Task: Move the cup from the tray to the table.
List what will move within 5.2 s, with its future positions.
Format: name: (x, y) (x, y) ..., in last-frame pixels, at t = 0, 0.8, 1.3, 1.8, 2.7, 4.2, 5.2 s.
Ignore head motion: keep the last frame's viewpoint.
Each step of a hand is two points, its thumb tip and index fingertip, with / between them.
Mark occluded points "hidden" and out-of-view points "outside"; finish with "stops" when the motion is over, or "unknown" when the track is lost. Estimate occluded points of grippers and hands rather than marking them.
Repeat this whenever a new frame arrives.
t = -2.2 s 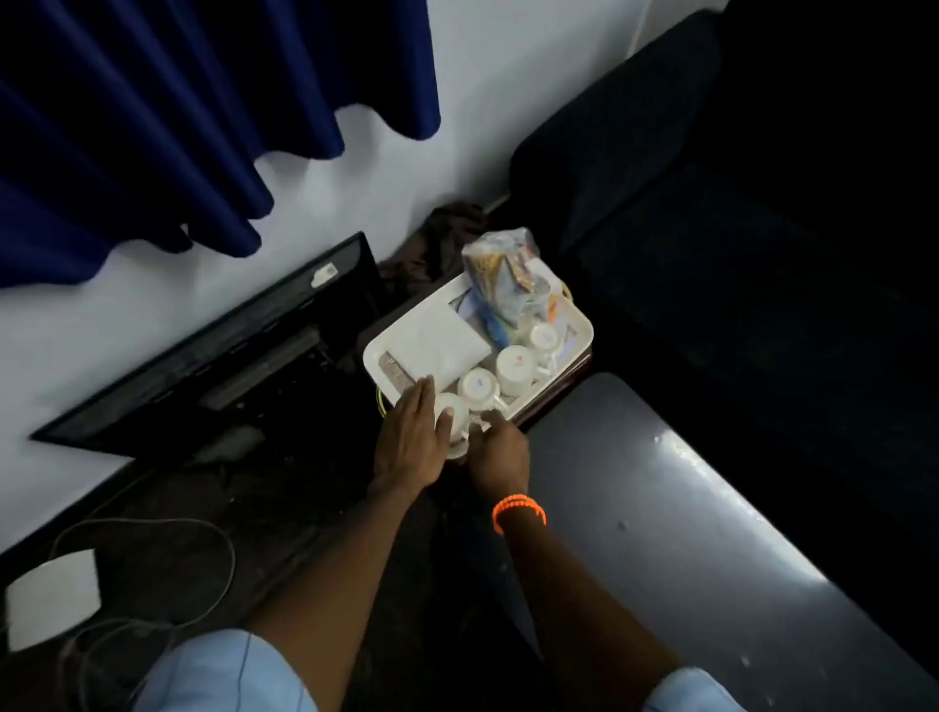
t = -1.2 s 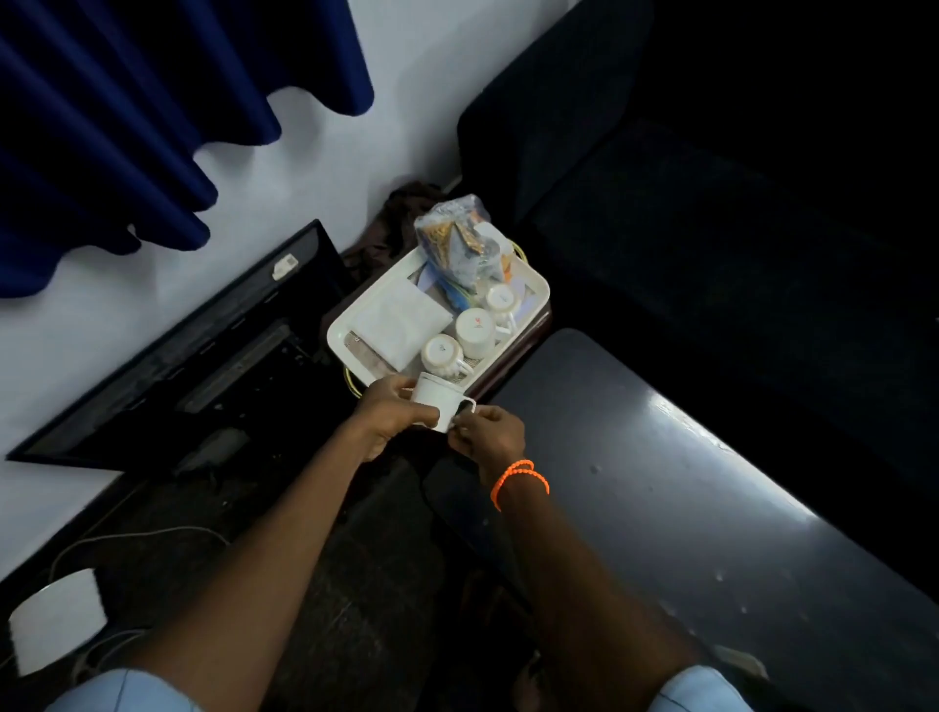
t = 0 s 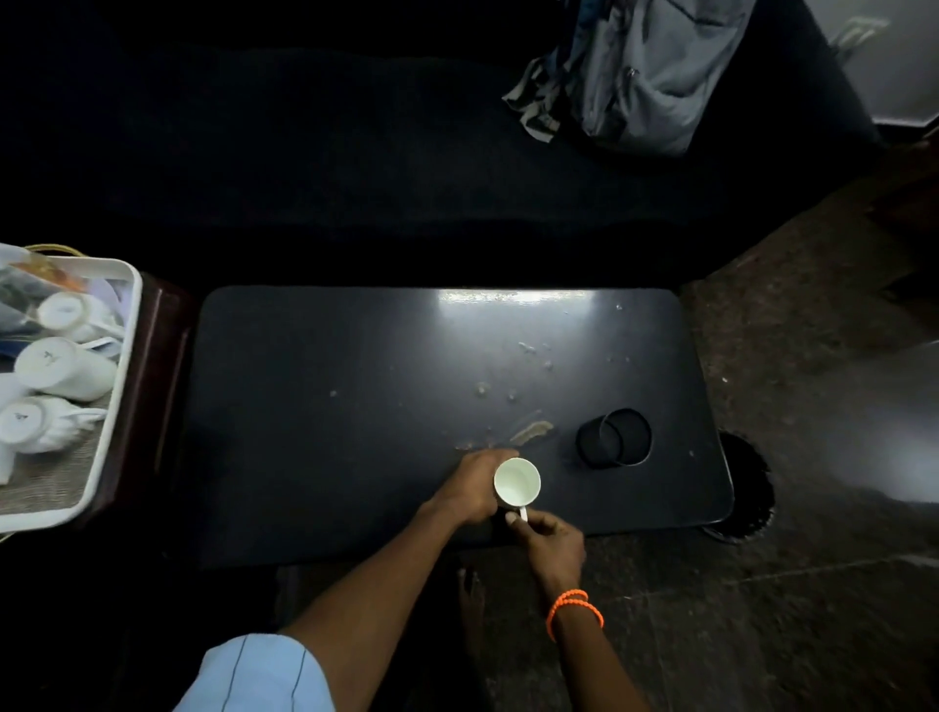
white mug: (515, 483) (533, 479) stops
white ribbed cup: (40, 424) (40, 424) (42, 422) (49, 443) (407, 487) hidden (403, 484)
wide white cup: (65, 368) (65, 368) (65, 368) (65, 368) (65, 368) (70, 370) (178, 391)
left hand: (505, 499)/(512, 454) (338, 466)/(345, 432) outside (9, 420)/(17, 444) (406, 505)/(411, 466) (4, 328)/(32, 340) (185, 399)/(188, 380)
right hand: (504, 521)/(511, 521) (385, 563)/(397, 570) (46, 446)/(62, 405) (56, 421)/(54, 431) (398, 528)/(402, 526) (52, 352)/(85, 318) (182, 353)/(181, 375)

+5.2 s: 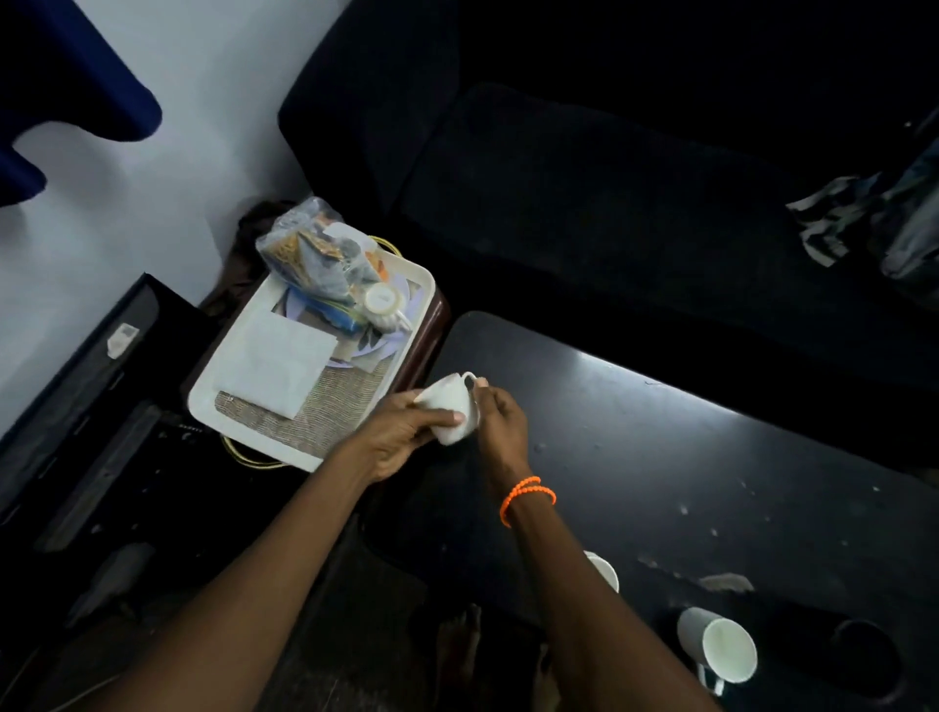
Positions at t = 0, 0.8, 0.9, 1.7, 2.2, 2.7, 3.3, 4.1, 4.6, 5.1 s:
wide white cup: (449, 408) (616, 491) (618, 491) (623, 484) stops
small white cup: (383, 304) (383, 304) (383, 304) (383, 304) (384, 304) (452, 295) (678, 439) (718, 521) stops
left hand: (459, 422)/(456, 400) (618, 529)/(617, 477) (621, 527)/(621, 476) (415, 329)/(406, 334) (362, 273)/(383, 304) (427, 283)/(435, 286) (672, 481)/(673, 427) (699, 541)/(720, 517) (641, 586)/(620, 530) (603, 623)/(600, 557)
right hand: (472, 382)/(459, 398) (655, 454)/(610, 474) (656, 453)/(614, 473) (470, 361)/(476, 356) (405, 296)/(398, 330) (485, 281)/(476, 337) (653, 441)/(667, 427) (694, 527)/(715, 515) (705, 614)/(743, 600) (693, 664)/(731, 634)

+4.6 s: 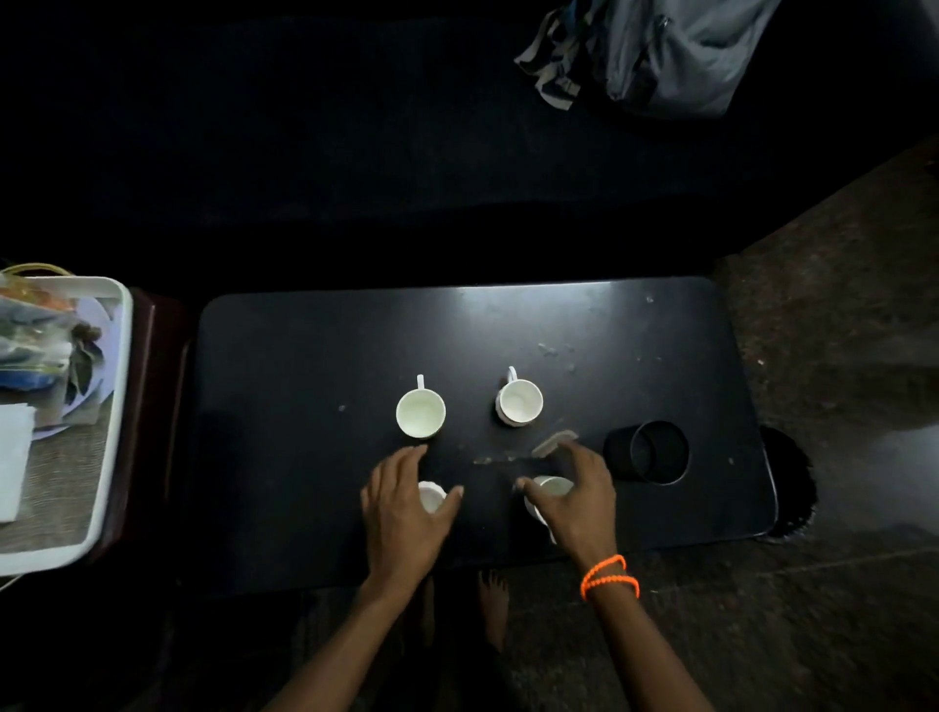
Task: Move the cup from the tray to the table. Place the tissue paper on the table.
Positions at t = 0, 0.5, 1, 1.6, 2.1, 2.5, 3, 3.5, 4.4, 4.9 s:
wide white cup: (420, 413) (420, 413) (420, 413) (420, 413) (437, 408) (443, 407) (433, 407) stops
white tissue paper: (12, 461) (12, 461) (12, 461) (12, 461) (12, 461) (12, 461) (12, 461) (12, 461) (15, 457) (36, 453)
left hand: (458, 492)/(425, 452) (442, 542)/(422, 484) (451, 545)/(428, 488) (454, 451)/(397, 416) (451, 430)/(427, 378) (457, 427)/(431, 374) (440, 456)/(377, 425) (208, 451)/(167, 442) outside outside
right hand: (521, 486)/(551, 455) (531, 532)/(555, 489) (521, 533)/(547, 488) (516, 435)/(548, 409) (500, 409)/(527, 373) (503, 410)/(527, 385) (511, 414)/(545, 402) (228, 424)/(247, 384) outside outside

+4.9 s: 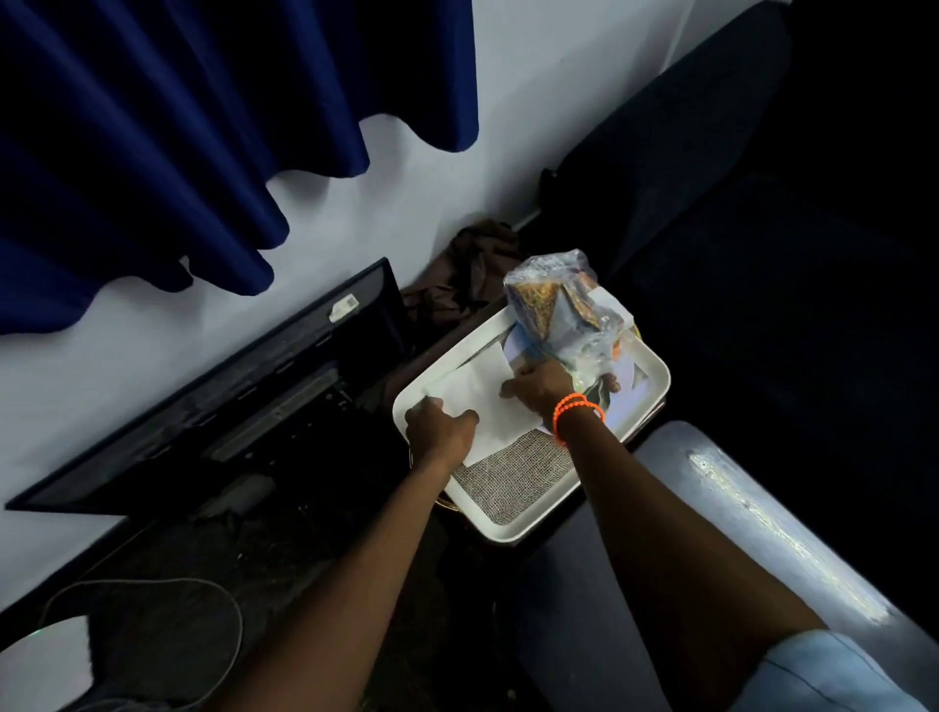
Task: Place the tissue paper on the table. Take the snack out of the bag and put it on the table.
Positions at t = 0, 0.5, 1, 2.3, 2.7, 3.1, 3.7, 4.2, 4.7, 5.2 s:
white tissue paper: (481, 401) (500, 391) (519, 412) outside outside outside outside outside stops
left hand: (475, 414)/(443, 406) (493, 393)/(489, 377) (510, 416)/(503, 403) outside outside outside outside outside (601, 395)/(603, 400) (544, 287)/(548, 319)
right hand: (502, 392)/(514, 389) (531, 402)/(530, 383) (547, 418)/(546, 403) outside outside outside outside outside (635, 426)/(644, 407) (576, 308)/(603, 297)

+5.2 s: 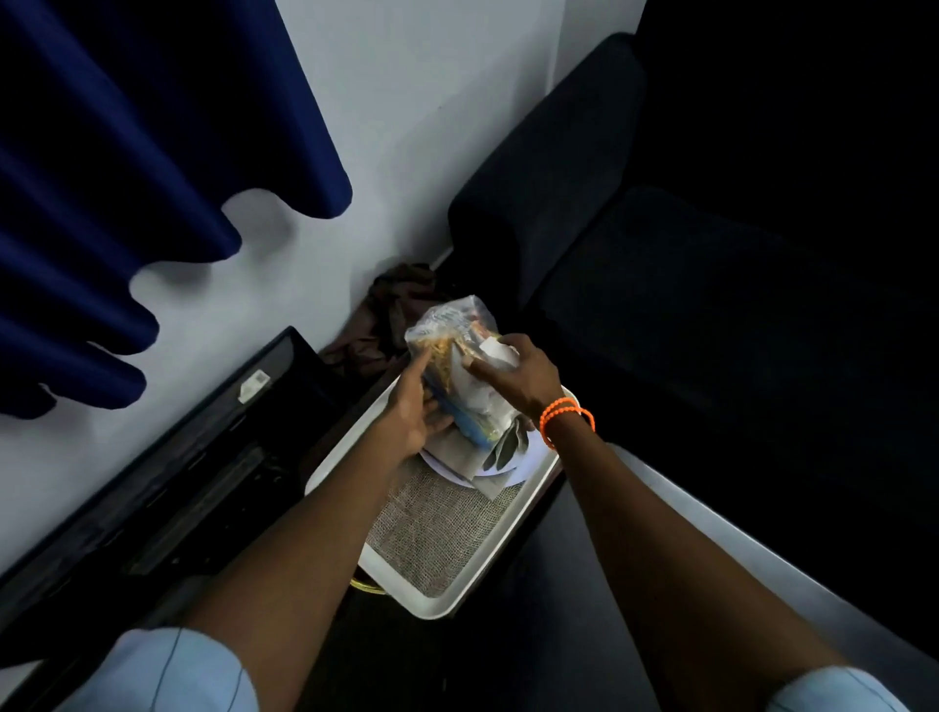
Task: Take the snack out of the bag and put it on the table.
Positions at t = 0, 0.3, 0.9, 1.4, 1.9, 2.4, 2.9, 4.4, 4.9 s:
clear zip bag: (464, 367) (468, 369) (597, 433) (643, 559) (635, 566) (641, 547) (685, 576) (671, 581) (658, 603)
white and orange snack packet: hidden hidden hidden (725, 554) (747, 590) (728, 586) (777, 614) outside outside
left hand: (435, 345)/(452, 371) (467, 373)/(467, 370) (593, 464)/(616, 434) (654, 588)/(670, 573) (665, 545)/(666, 576) (678, 539)/(684, 559) (734, 558)/(736, 547) (765, 560)/(742, 561) (735, 577)/(744, 600)
right hand: (466, 363)/(497, 343) (508, 342)/(515, 368) (729, 405)/(639, 419) (700, 617)/(718, 603) (696, 626)/(711, 599) (771, 613)/(754, 624) (764, 590)/(765, 587) (926, 667)/(925, 677) unknown

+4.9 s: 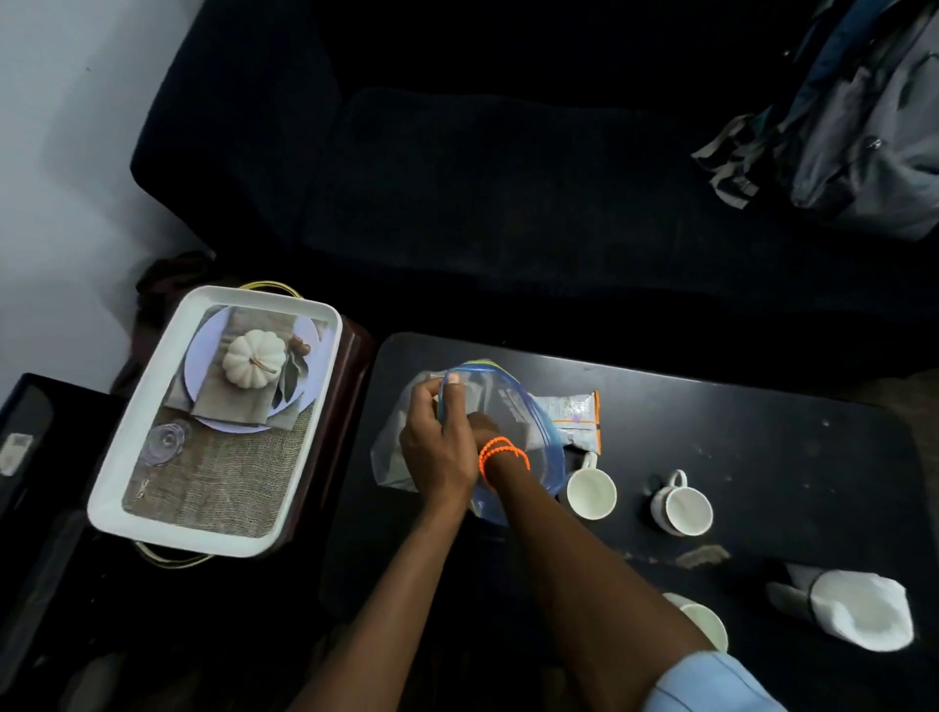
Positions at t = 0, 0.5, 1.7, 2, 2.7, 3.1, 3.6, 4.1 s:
clear zip bag: (469, 437) (463, 431) (455, 432) (487, 448) (379, 416) (441, 402) (660, 409) (880, 511)
yellow and brown snack packet: hidden (437, 404) (487, 414) stops
white and green snack packet: hidden hidden hidden hidden (531, 393) (465, 402) stops
left hand: (447, 378)/(458, 391) (446, 384)/(445, 386) (415, 378)/(429, 390) (439, 406)/(463, 406) (312, 388)/(343, 390) (385, 357)/(416, 365) (615, 352)/(597, 335) (862, 486)/(896, 462)

